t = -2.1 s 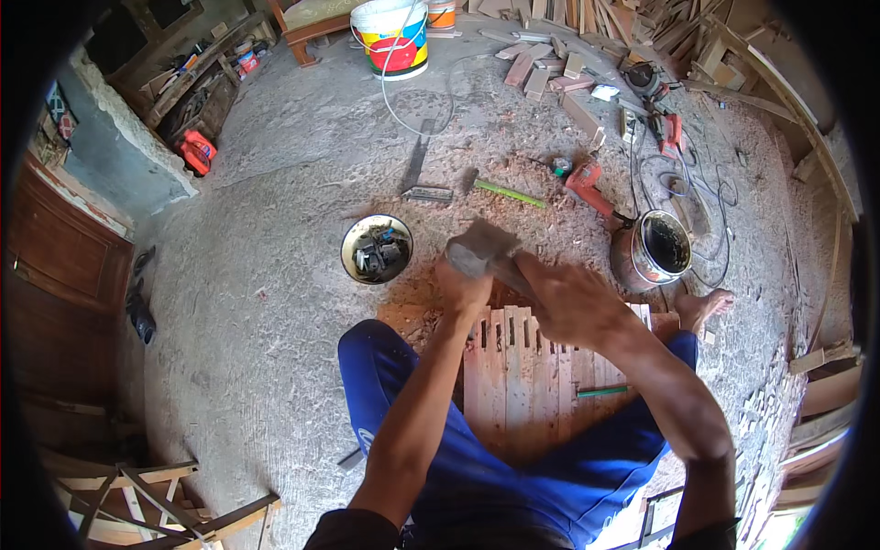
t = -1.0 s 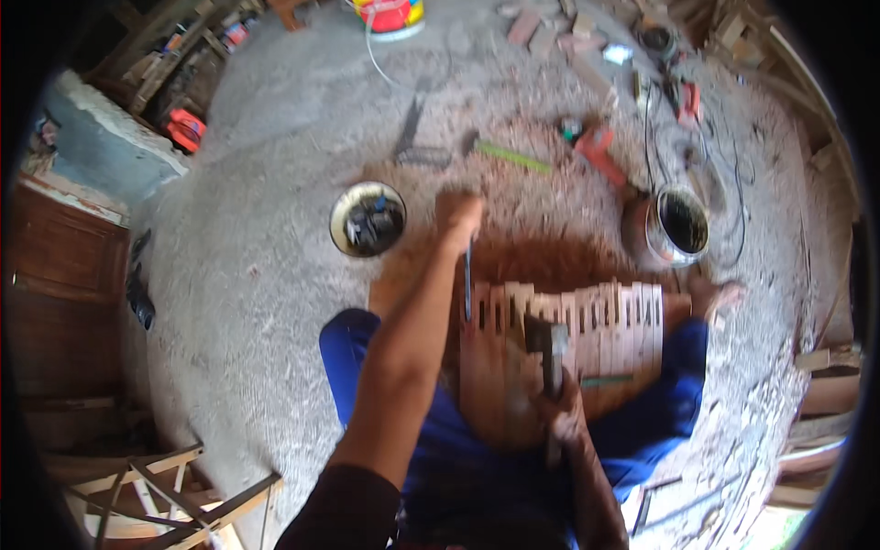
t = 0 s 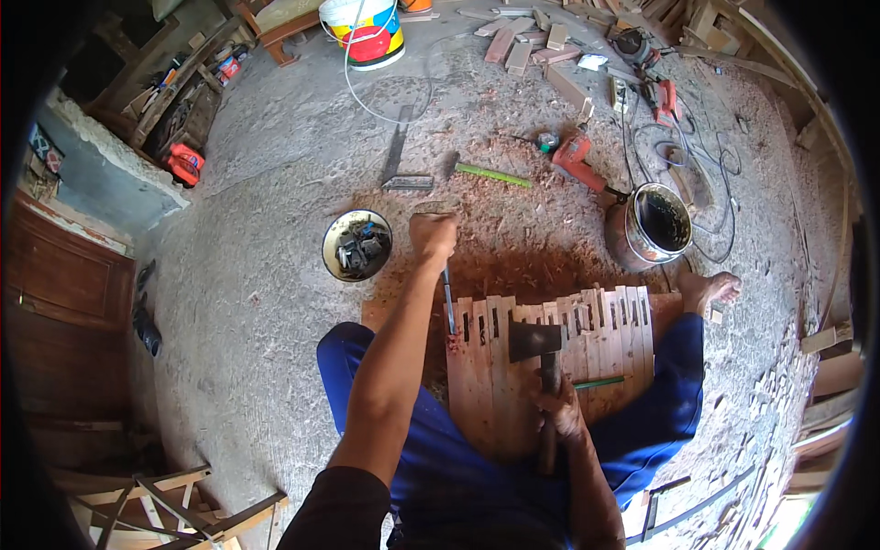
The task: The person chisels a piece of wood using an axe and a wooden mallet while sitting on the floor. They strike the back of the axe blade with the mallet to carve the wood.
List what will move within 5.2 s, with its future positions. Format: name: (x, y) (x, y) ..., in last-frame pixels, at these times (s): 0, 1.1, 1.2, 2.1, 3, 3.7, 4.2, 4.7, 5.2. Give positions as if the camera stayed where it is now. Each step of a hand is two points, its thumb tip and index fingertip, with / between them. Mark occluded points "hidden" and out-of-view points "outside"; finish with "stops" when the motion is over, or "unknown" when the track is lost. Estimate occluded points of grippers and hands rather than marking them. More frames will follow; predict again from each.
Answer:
wooden-handled chisel: (444, 268) (433, 263) (427, 266) (414, 282) (433, 322) (447, 333) (409, 330) (437, 265) (437, 258)
small axe with wooden handle: (549, 368) (548, 371) (549, 370) (541, 324) (474, 337) (484, 346) (529, 387) (540, 378) (541, 378)
left hand: (455, 219)/(453, 227) (451, 221)/(450, 221) (443, 233)/(444, 229) (452, 272)/(442, 283) (477, 318)/(464, 295) (482, 329)/(471, 312) (459, 311)/(430, 313) (476, 258)/(459, 264) (470, 253)/(459, 262)
right hand: (535, 397)/(539, 375) (537, 394)/(541, 381) (534, 396)/(537, 383) (518, 342)/(530, 323) (516, 388)/(506, 314) (515, 384)/(510, 346) (512, 412)/(521, 387) (530, 400)/(530, 377) (531, 402)/(530, 378)

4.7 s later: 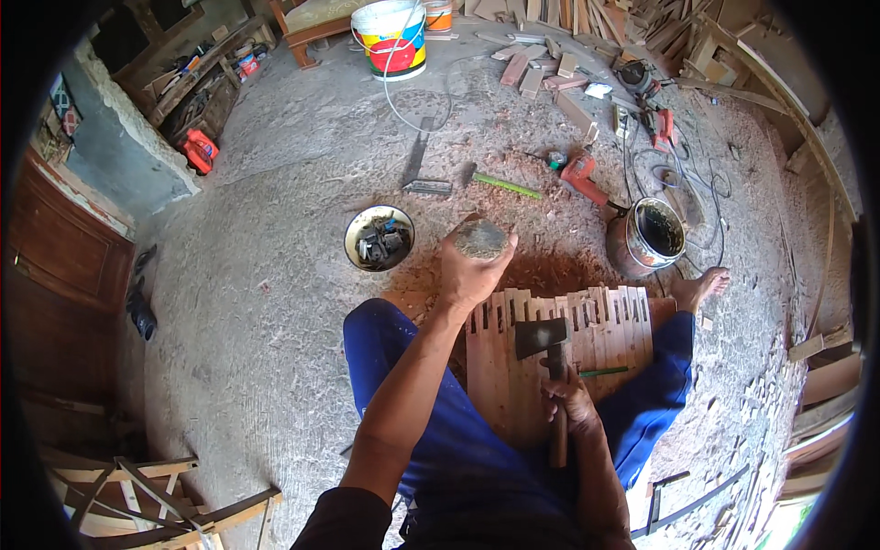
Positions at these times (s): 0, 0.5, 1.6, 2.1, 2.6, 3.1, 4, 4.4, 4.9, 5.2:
wooden-handled chisel: (480, 241) (475, 239) (472, 247) (464, 284) (453, 249) (472, 252) (464, 244) (458, 280) (469, 308) (461, 230)
small axe with wooden handle: (555, 363) (556, 363) (549, 343) (505, 291) (633, 199) (536, 272) (710, 118) (505, 283) (513, 310) (726, 89)
left hand: (515, 236)/(498, 242) (505, 237)/(495, 244) (505, 249)/(493, 241) (501, 273)/(494, 254) (487, 252)/(474, 248) (497, 250)/(486, 237) (495, 242)/(482, 235) (485, 252)/(474, 240) (500, 286)/(491, 273) (489, 233)/(482, 231)
right hand: (546, 382)/(545, 363) (548, 384)/(545, 364) (534, 375)/(551, 329) (541, 341)/(531, 277) (599, 250)/(657, 146) (555, 328)/(558, 253) (606, 222)/(676, 99) (550, 336)/(537, 260) (544, 345)/(528, 281) (656, 160)/(694, 60)

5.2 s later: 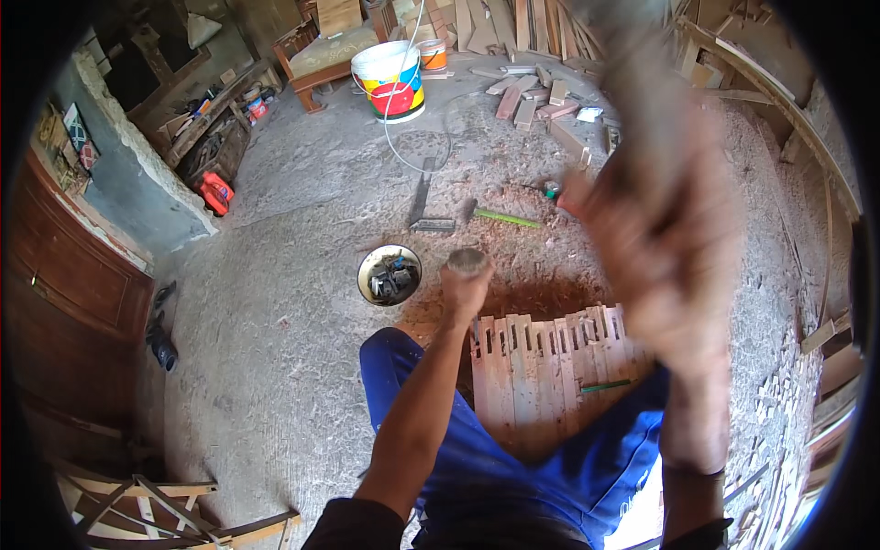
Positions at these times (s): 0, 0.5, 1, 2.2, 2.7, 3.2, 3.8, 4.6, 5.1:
wooden-handled chisel: (466, 261) (470, 305) (474, 250) (472, 269) (469, 266) (478, 269) (482, 280) (471, 287) (463, 278)
small axe with wooden handle: (643, 110) (503, 291) (565, 353) (556, 388) (556, 388) (556, 388) (557, 351) (510, 279) (605, 177)
left hand: (492, 262)/(486, 261) (497, 297)/(486, 281) (489, 254)/(487, 259) (501, 262)/(491, 271) (496, 260)/(487, 265) (502, 263)/(493, 269) (506, 278)/(498, 276) (497, 284)/(487, 273) (494, 275)/(484, 276)
right hand: (587, 187)/(610, 93) (542, 336)/(530, 273) (555, 383)/(563, 347) (543, 414)/(550, 397) (545, 415)/(548, 394) (545, 415)/(550, 398) (555, 387)/(565, 334) (545, 333)/(536, 265) (567, 241)/(578, 151)

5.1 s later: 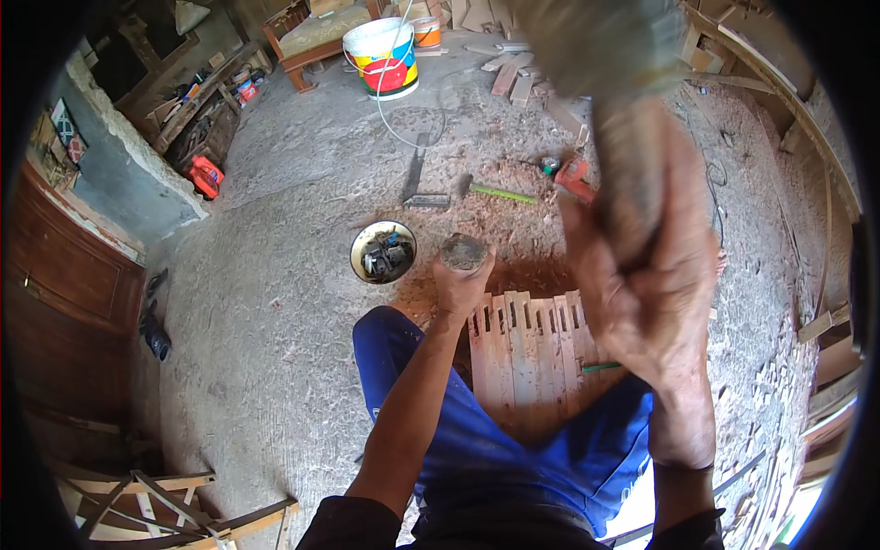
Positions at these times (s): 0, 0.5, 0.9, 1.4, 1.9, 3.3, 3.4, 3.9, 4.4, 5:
wooden-handled chisel: (463, 253) (472, 256) (476, 289) (468, 253) (471, 229) (467, 225) (472, 249) (463, 253) (467, 232) (469, 230)
small axe with wooden handle: (624, 137) (519, 255) (514, 294) (787, 94) (526, 207) (573, 173) (780, 72) (508, 247) (530, 268) (553, 321)
left hand: (495, 250)/(484, 251) (500, 259)/(485, 244) (499, 285)/(491, 272) (494, 254)/(482, 252) (495, 242)/(480, 227) (493, 235)/(482, 231) (496, 245)/(484, 242) (493, 247)/(483, 237) (488, 240)/(484, 240) (487, 218)/(485, 230)
right hand: (585, 204)/(596, 110) (560, 307)/(552, 235) (553, 318)/(537, 270) (631, 154)/(705, 62) (565, 274)/(552, 195) (568, 259)/(578, 185) (624, 159)/(641, 102) (546, 301)/(538, 235) (552, 307)/(546, 253) (544, 350)/(552, 324)

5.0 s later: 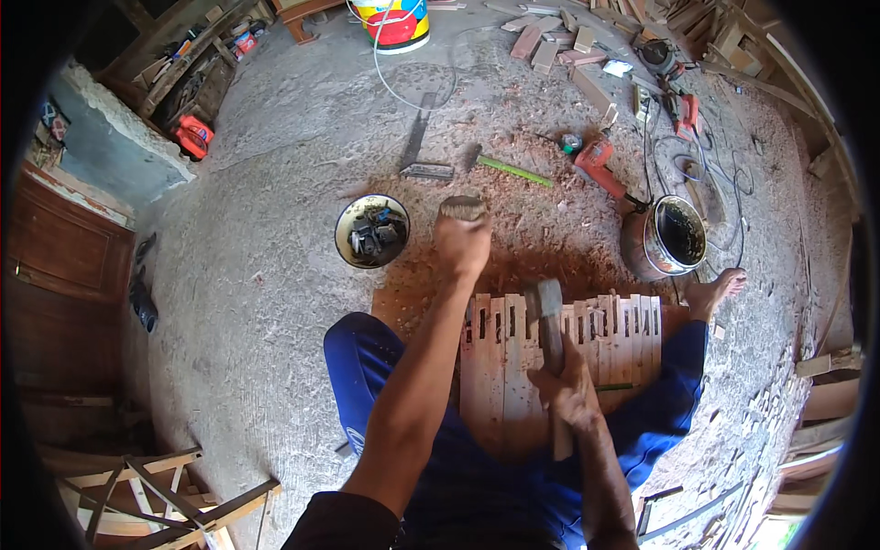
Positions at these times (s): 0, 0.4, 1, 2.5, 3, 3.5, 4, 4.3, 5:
wooden-handled chisel: (463, 220) (469, 254) (472, 205) (473, 228) (464, 251) (472, 229) (466, 239) (467, 265) (473, 288)
small axe with wooden handle: (551, 341) (548, 385) (553, 378) (551, 373) (503, 251) hidden hidden (519, 281) (536, 309)
left hand: (486, 207)/(482, 220) (501, 222)/(492, 226) (500, 225)/(479, 194) (493, 231)/(485, 223) (496, 245)/(489, 226) (496, 237)/(485, 223) (495, 245)/(483, 229) (506, 251)/(497, 235) (501, 260)/(494, 252)
right hand: (536, 375)/(549, 341) (533, 417)/(534, 388) (542, 408)/(539, 380) (533, 403)/(538, 372) (555, 321)/(543, 255) (671, 170)/(739, 56) (818, 249)/(804, 142) (569, 322)/(563, 265) (567, 356)/(566, 290)

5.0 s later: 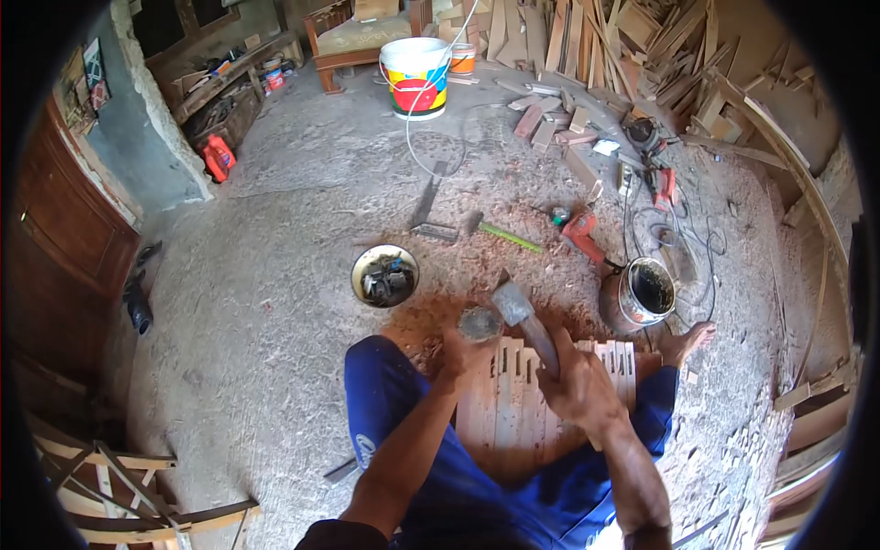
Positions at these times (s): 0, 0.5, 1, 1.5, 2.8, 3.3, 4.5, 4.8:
wooden-handled chisel: (480, 324) (473, 304) (473, 296) (478, 271) (481, 288) (480, 322) (478, 254) (476, 291)
small axe with wooden handle: (533, 331) (517, 265) (544, 392) (537, 420) (534, 284) (533, 334) (542, 424) (540, 419)
left hand: (504, 303)/(498, 297) (502, 269)/(499, 264) (491, 260)/(485, 263) (507, 271)/(494, 266) (497, 295)/(492, 285) (502, 305)/(496, 298) (510, 257)/(495, 262) (507, 287)/(495, 296)
right hand: (557, 368)/(556, 316) (552, 311)/(543, 272) (529, 418)/(543, 391) (521, 447)/(528, 430) (553, 331)/(558, 276) (550, 369)/(546, 318) (528, 451)/(540, 429) (526, 443)/(540, 424)

